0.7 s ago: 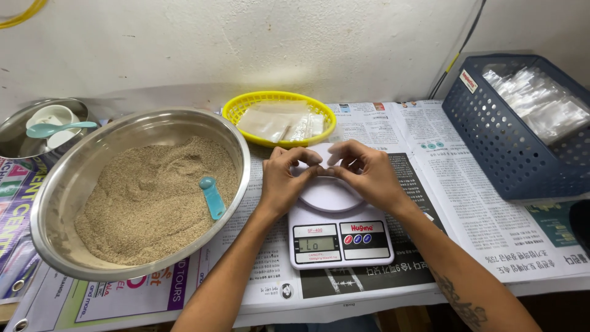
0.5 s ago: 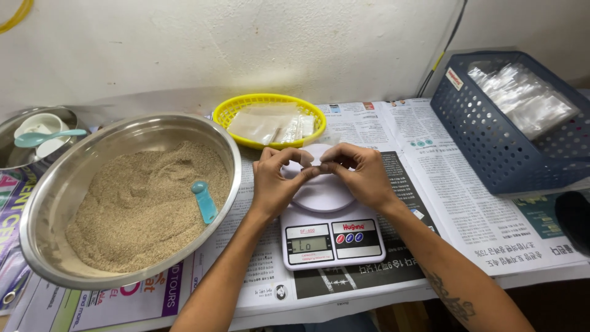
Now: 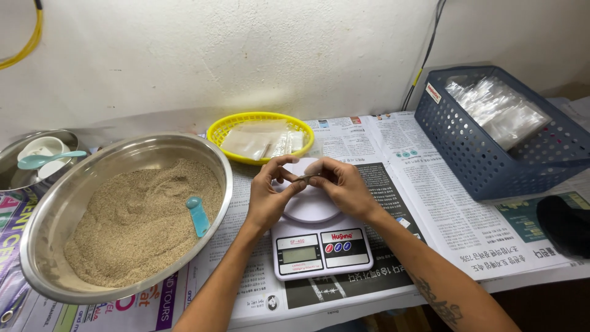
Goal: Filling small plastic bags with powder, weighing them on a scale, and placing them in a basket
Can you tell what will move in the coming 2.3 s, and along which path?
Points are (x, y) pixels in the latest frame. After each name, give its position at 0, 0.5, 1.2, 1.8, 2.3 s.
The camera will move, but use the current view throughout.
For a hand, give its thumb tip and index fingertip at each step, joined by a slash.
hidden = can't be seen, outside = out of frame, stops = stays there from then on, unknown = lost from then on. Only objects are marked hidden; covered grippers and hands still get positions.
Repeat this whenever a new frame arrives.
small clear plastic bag of powder: (303, 179) (348, 165) (498, 130) (488, 139) (479, 141)
left hand: (307, 183)/(297, 161) (340, 170)/(337, 164) (496, 122)/(492, 121) (476, 139)/(471, 134) (458, 146)/(454, 135)
right hand: (305, 180)/(303, 177) (353, 148)/(355, 146) (505, 116)/(507, 115) (510, 123)/(514, 107) (516, 109)/(527, 97)

